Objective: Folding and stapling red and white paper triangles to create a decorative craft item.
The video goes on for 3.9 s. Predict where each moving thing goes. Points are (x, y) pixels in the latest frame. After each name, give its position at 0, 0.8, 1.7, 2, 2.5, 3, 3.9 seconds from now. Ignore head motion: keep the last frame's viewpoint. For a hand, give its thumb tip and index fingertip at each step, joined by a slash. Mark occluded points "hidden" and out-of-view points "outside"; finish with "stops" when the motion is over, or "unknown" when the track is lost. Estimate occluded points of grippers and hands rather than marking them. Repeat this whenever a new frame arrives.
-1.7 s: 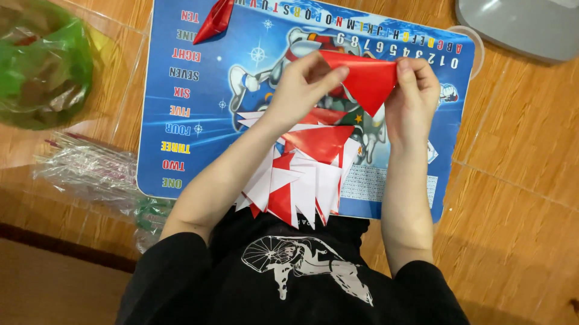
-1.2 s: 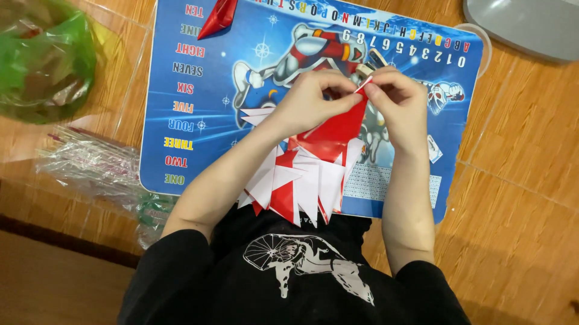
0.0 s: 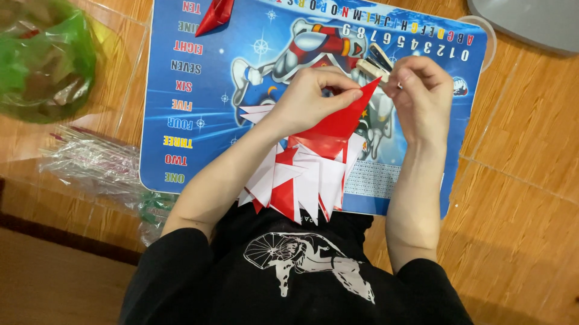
red paper triangle folded into a petal: (349, 110) (342, 109) (333, 111) (301, 66) (325, 85) (358, 59) (377, 39)
left hand: (354, 96)/(356, 91) (352, 88)/(356, 83) (343, 70)/(344, 69) (271, 11)/(277, 14) (317, 36)/(321, 35) (345, 67)/(344, 71) (315, 38)/(303, 9)
right hand: (402, 71)/(402, 69) (366, 83)/(368, 84) (348, 93)/(350, 93) (341, 103)/(343, 105) (347, 86)/(347, 87) (380, 65)/(376, 72) (393, 61)/(396, 68)

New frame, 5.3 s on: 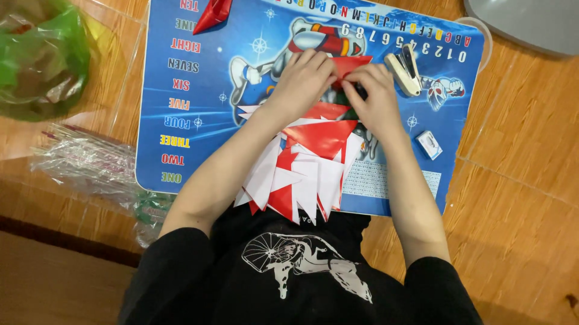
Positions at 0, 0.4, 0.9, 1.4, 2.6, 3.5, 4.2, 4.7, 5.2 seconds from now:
red paper triangle folded into a petal: (345, 67) (340, 72) (339, 72) (341, 71) (343, 68) (340, 67) (339, 67) (329, 65) (326, 65)
left hand: (333, 80)/(332, 74) (331, 71)/(333, 62) (330, 68)/(330, 60) (331, 66)/(332, 60) (332, 64)/(333, 58) (326, 61)/(325, 57) (318, 61)/(307, 57) (316, 63)/(306, 59) (307, 59)/(299, 55)
right hand: (344, 87)/(349, 81) (349, 66)/(353, 64) (349, 65)/(353, 64) (352, 62)/(359, 61) (343, 88)/(348, 66) (344, 89)/(350, 64) (345, 89)/(351, 64) (321, 94)/(329, 63) (324, 94)/(331, 62)

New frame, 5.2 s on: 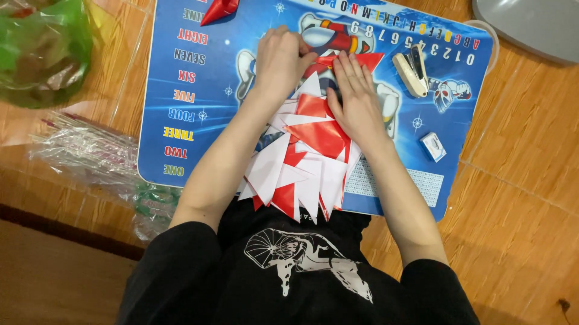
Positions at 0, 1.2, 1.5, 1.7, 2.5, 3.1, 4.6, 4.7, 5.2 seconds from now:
red paper triangle folded into a petal: (332, 62) (344, 59) (348, 61) (347, 62) (351, 62) (364, 40) (367, 60) (371, 62) (369, 58)
left hand: (313, 56)/(304, 51) (329, 88)/(331, 57) (327, 88)/(331, 56) (321, 87)/(329, 54) (306, 79)/(310, 60) (345, 58)/(343, 48) (359, 58)/(358, 54) (361, 62)/(359, 55) (356, 58)/(358, 50)
right hand: (329, 91)/(337, 59) (343, 92)/(349, 61) (351, 96)/(357, 69) (355, 97)/(357, 71) (366, 95)/(365, 78) (364, 85)/(378, 60) (367, 74)/(373, 69) (370, 71)/(377, 65) (372, 74)/(375, 64)

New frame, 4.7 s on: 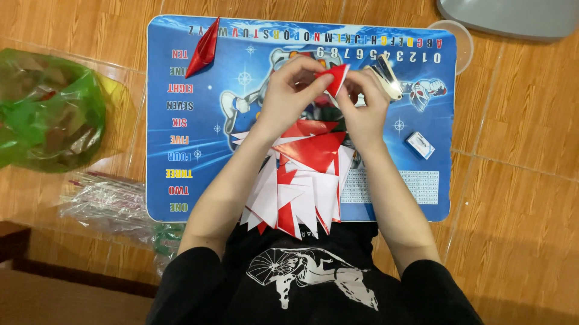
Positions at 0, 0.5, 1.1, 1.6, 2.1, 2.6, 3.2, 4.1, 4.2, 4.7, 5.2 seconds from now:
red paper triangle folded into a petal: (336, 78) (333, 74) (348, 68) (357, 68) (348, 65) (347, 68) (348, 68) (361, 75) (361, 75) (365, 76) (328, 53)
left hand: (326, 79)/(324, 74) (321, 77)/(322, 70) (334, 86)/(336, 72) (332, 89)/(336, 70) (323, 77)/(326, 63) (326, 84)/(328, 64) (322, 79)/(325, 70) (337, 92)/(339, 75) (337, 93)/(339, 76) (334, 89)/(340, 76) (304, 61)/(307, 54)
right hand: (338, 85)/(342, 79) (339, 87)/(338, 79) (346, 81)/(364, 68) (346, 82)/(342, 79) (342, 81)/(338, 82) (350, 78)/(347, 81) (340, 87)/(339, 79) (351, 82)/(345, 85) (350, 82)/(344, 86) (349, 84)/(345, 90) (362, 70)/(372, 55)

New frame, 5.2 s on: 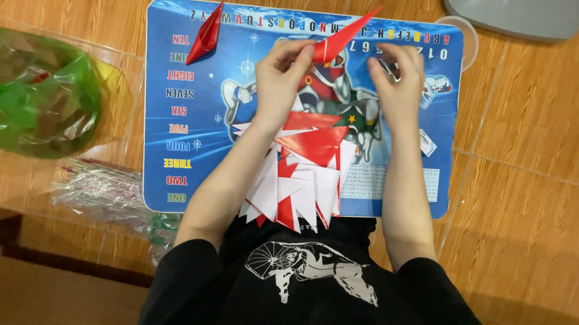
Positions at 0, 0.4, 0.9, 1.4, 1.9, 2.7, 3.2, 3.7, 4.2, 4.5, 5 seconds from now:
red paper triangle folded into a petal: (337, 43) (326, 36) (355, 64) (362, 71) (358, 76) (345, 51) (352, 66) (356, 66) (342, 64) (335, 63) (328, 78)
cream stapler: (390, 69) (382, 56) (353, 87) (350, 88) (355, 90) (363, 75) (368, 77) (374, 79) stops
left hand: (311, 51)/(315, 44) (302, 45)/(306, 37) (327, 69)/(332, 61) (332, 76)/(337, 65) (338, 96)/(338, 74) (324, 63)/(324, 48) (340, 80)/(344, 61) (335, 88)/(344, 63) (326, 76)/(331, 62) (327, 76)/(328, 57) (323, 69)/(328, 59)
right hand: (370, 63)/(380, 47) (372, 61)/(381, 54) (345, 94)/(346, 71) (345, 97)/(349, 81) (346, 100)/(347, 79) (352, 87)/(366, 58) (348, 85)/(354, 69) (337, 87)/(344, 78) (323, 96)/(329, 89) (317, 98)/(321, 89) (316, 111)/(325, 107)

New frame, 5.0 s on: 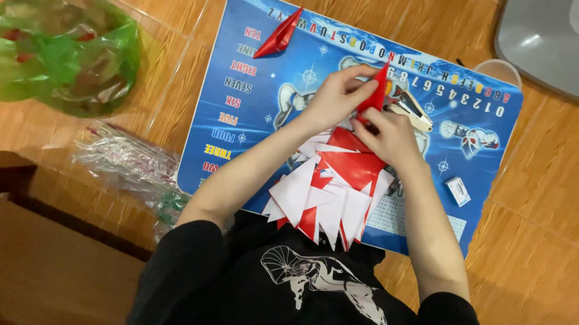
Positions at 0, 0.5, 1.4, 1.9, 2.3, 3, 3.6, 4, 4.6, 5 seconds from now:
red paper triangle folded into a petal: (375, 95) (388, 97) (387, 85) (368, 89) (352, 75) (282, 32) stops
folded red paper petal: (280, 36) (293, 35) (320, 44) (349, 93) (344, 79) (280, 35) stops
red paper triangle: (355, 167) (355, 167) (355, 167) (355, 167) (355, 167) (355, 167) (379, 131) (382, 124) (387, 108) (386, 92)
left hand: (374, 85)/(380, 77) (291, 50)/(277, 26) (314, 60)/(312, 37) (349, 103)/(355, 81) (339, 79)/(344, 63) (353, 131)/(358, 110) (369, 131)/(364, 126) (373, 131)/(375, 118) (384, 118)/(384, 118) (364, 102)/(356, 104)
right hand: (355, 124)/(365, 122) (367, 112)/(370, 113) (369, 99)/(368, 103) (347, 118)/(350, 102) (367, 112)/(360, 91) (431, 120)/(423, 137) (397, 136)/(392, 128) (386, 141)/(388, 130) (385, 130)/(387, 132) (404, 124)/(398, 128)

